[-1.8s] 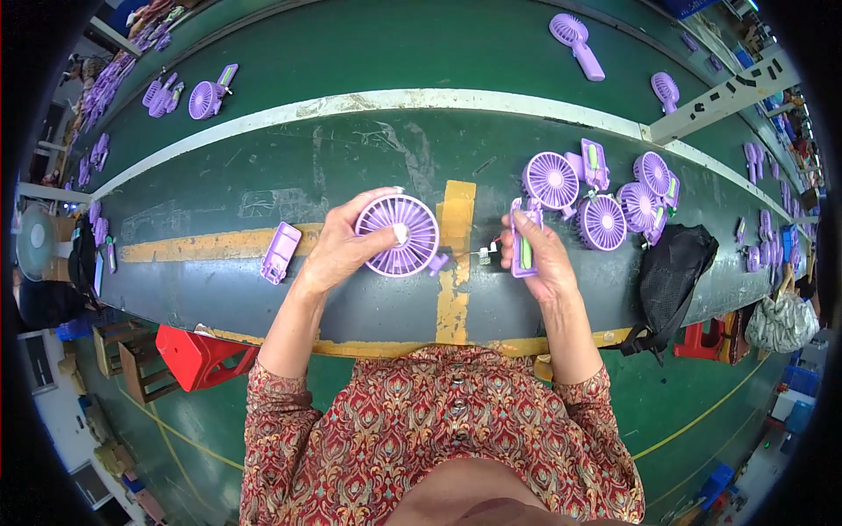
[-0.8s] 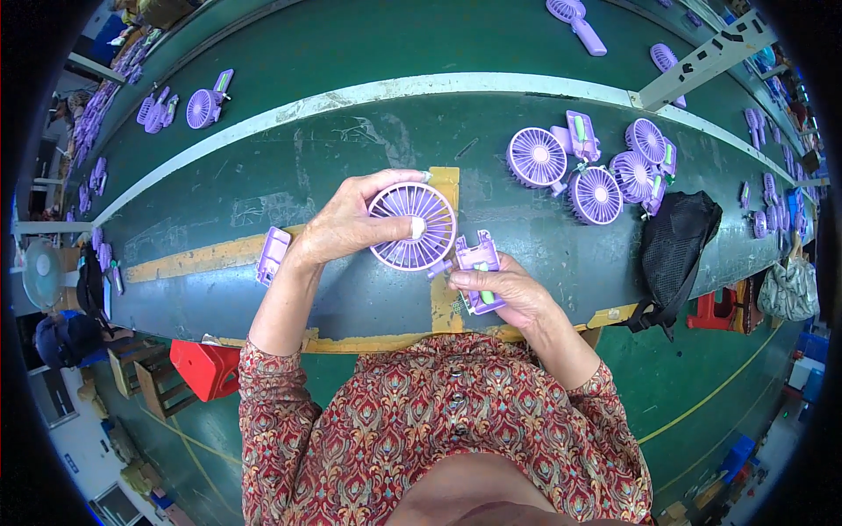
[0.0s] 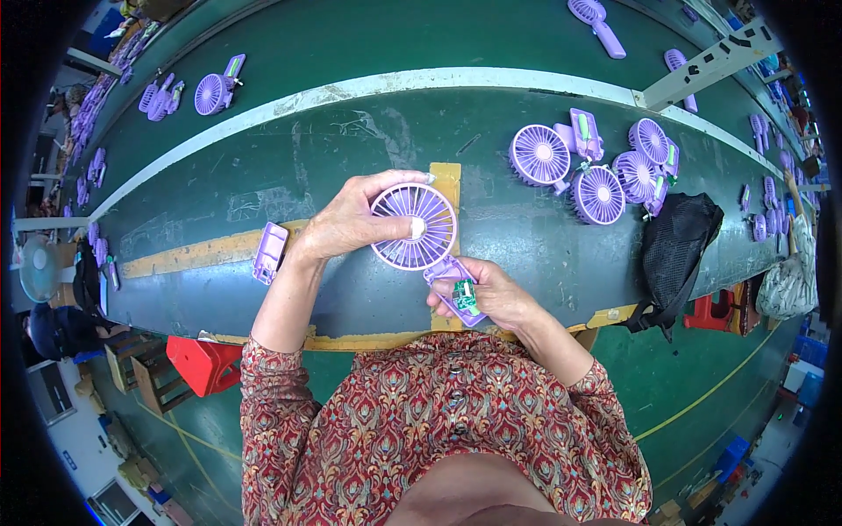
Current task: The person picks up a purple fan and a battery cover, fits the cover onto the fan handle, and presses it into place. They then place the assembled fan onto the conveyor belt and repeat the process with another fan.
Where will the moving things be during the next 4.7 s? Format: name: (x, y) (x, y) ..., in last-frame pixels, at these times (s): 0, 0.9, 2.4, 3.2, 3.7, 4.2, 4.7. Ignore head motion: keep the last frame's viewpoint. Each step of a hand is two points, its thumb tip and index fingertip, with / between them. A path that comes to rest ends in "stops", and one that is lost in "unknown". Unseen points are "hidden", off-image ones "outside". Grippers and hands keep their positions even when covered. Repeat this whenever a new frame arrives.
purple handheld fan: (416, 230) (432, 202) (431, 203) stops
left hand: (423, 234)/(427, 183) (452, 267)/(442, 228) (425, 255)/(422, 250) (426, 256)/(425, 252) (429, 259)/(439, 241) (429, 267)/(446, 246) (427, 272)/(444, 250)
right hand: (438, 284)/(430, 282) (449, 252)/(440, 245) (459, 228)/(439, 237) (456, 236)/(434, 241) (455, 242)/(436, 240) (444, 260)/(432, 240) (443, 259)/(431, 241)

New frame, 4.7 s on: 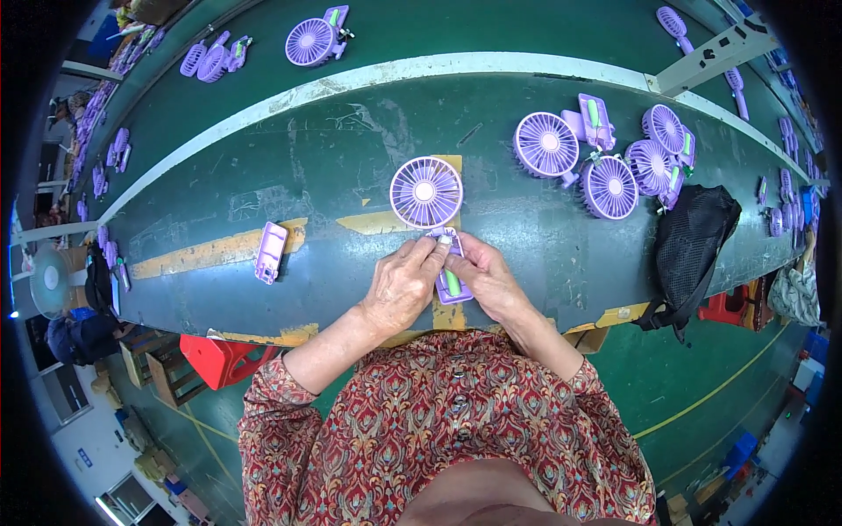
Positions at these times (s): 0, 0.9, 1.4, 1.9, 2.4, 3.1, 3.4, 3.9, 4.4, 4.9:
purple handheld fan: (428, 203) (418, 210) (409, 201) (424, 197) (442, 192) (440, 191) (436, 194) (444, 193) (469, 202) (389, 49)
purple battery cover: (271, 252) (271, 241) (303, 215) (379, 242) (428, 260) (434, 262) (435, 262) (434, 262) (440, 276) (363, 110)
left hand: (428, 269)/(445, 247) (281, 244)/(261, 219) (313, 216)/(283, 188) (382, 269)/(359, 235) (431, 290)/(402, 243) (438, 293)/(403, 248) (437, 298)/(406, 249) (441, 275)/(423, 256) (449, 284)/(440, 276) (388, 130)/(377, 105)
right hand: (444, 256)/(433, 237) (467, 236)/(452, 232) (455, 232)/(437, 227) (453, 234)/(433, 230) (449, 241)/(432, 229) (445, 265)/(427, 227) (441, 257)/(428, 229) (444, 245)/(432, 228) (459, 252)/(450, 223) (479, 174)/(479, 148)

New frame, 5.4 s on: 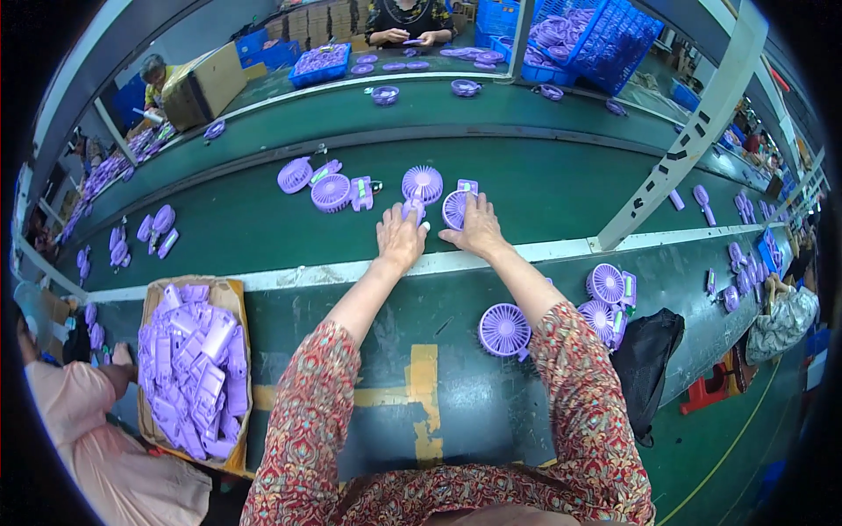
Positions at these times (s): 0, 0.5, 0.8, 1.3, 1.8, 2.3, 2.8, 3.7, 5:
purple handheld fan: (421, 188) (472, 212) stops
purple battery cover: (413, 213) (464, 248) stops
purple handheld fan: (459, 208) (435, 283) (391, 393) (387, 399) (382, 372) (387, 383) (409, 400) (409, 397) (430, 380)
left hand: (423, 229)/(413, 210) (425, 288)/(417, 274) (377, 387)/(366, 353) (354, 386)/(365, 364) (364, 345)/(384, 336) (366, 359)/(383, 348) (395, 385)/(393, 364) (400, 384)/(395, 368) (414, 414)/(413, 405)
right hand: (446, 237)/(473, 191) (416, 306)/(442, 259) (419, 361)/(409, 339) (407, 445)/(382, 421) (421, 444)/(410, 433) (429, 433)/(425, 422) (434, 411)/(421, 415) (415, 430)/(408, 423) (439, 400)/(425, 403)

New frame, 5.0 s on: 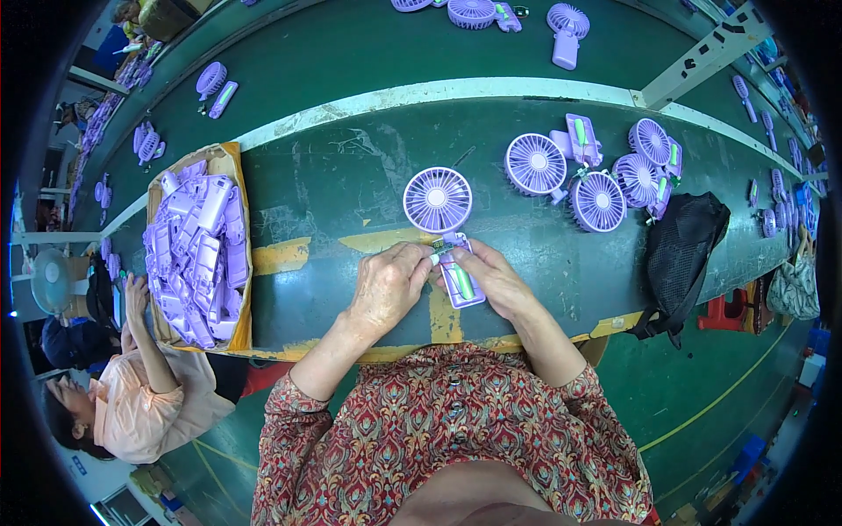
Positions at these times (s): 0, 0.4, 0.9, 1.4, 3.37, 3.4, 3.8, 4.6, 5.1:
purple battery cover: hidden hidden hidden hidden (368, 225) (368, 225) (385, 223) (432, 266) (434, 268)
left hand: (427, 262)/(426, 251) (431, 260)/(431, 254) (431, 260)/(430, 255) (436, 270)/(447, 248) (347, 198)/(324, 175) (342, 200)/(319, 171) (387, 246)/(370, 213) (438, 291)/(412, 249) (439, 294)/(412, 251)
right hand: (457, 247)/(441, 251) (468, 236)/(445, 245) (464, 244)/(444, 251) (462, 252)/(443, 249) (462, 242)/(442, 242) (462, 241)/(443, 242) (458, 243)/(437, 242) (454, 256)/(438, 235) (449, 273)/(433, 236)

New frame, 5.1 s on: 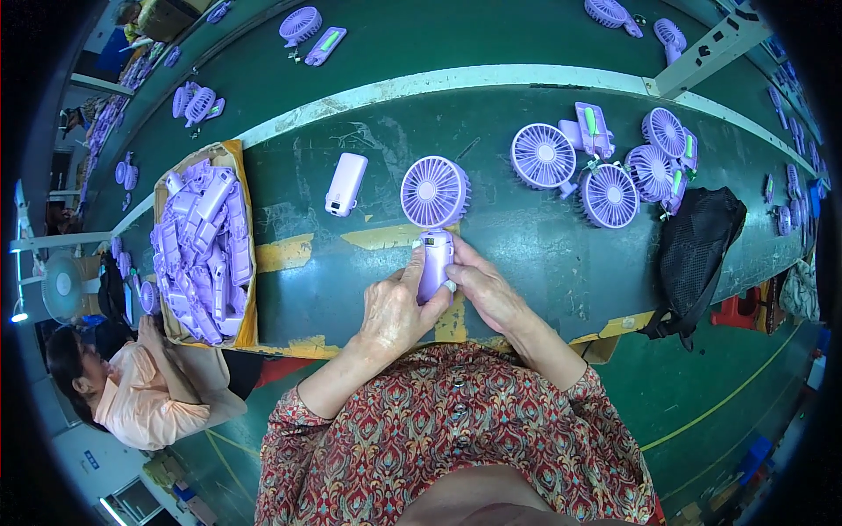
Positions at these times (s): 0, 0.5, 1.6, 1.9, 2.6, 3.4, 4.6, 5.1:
purple handheld fan: (435, 201) (436, 204) (444, 166) outside (630, 22) stops
purple battery cover: (435, 266) (437, 267) (437, 247) (496, 18) (653, 56) stops
purple handheld fan: (301, 26) (301, 26) (301, 26) (301, 26) (339, 32) (376, 201) (362, 250) (375, 242)
left hand: (441, 292)/(414, 249) (449, 299)/(420, 252) (451, 268)/(445, 254) (366, 114)/(355, 108) (385, 80)/(388, 63) (412, 176)/(386, 133) (399, 220)/(387, 182) (411, 214)/(400, 186)
right hand: (450, 271)/(436, 233) (439, 260)/(437, 236) (452, 230)/(451, 210) (525, 47)/(540, 28) (432, 75)/(416, 37) (454, 270)/(449, 244) (454, 254)/(448, 260) (443, 270)/(435, 266)

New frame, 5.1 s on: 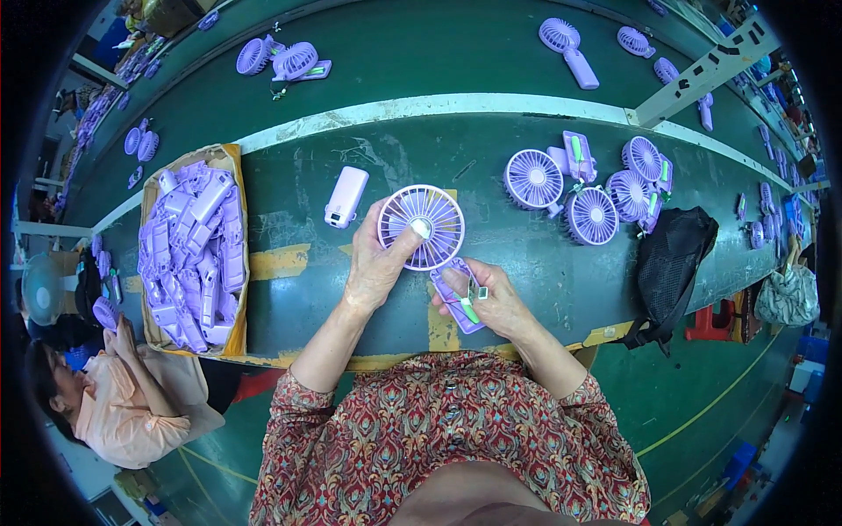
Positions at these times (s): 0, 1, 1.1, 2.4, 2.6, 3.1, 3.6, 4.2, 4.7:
purple handheld fan: (424, 233) (435, 222) (435, 222) (444, 224) (443, 225) stops
left hand: (420, 225)/(406, 200) (439, 265)/(439, 254) (438, 264)/(439, 252) (433, 270)/(429, 268) (434, 272)/(430, 267) (432, 275)/(429, 269) (432, 274)/(429, 268) (435, 278)/(443, 258) (432, 281)/(443, 258)
right hand: (446, 280)/(436, 277) (447, 255)/(437, 268) (446, 256)/(437, 268) (464, 251)/(443, 259) (461, 252)/(443, 260) (460, 257)/(441, 263) (461, 254)/(442, 261) (461, 253)/(442, 259) (448, 278)/(438, 256)

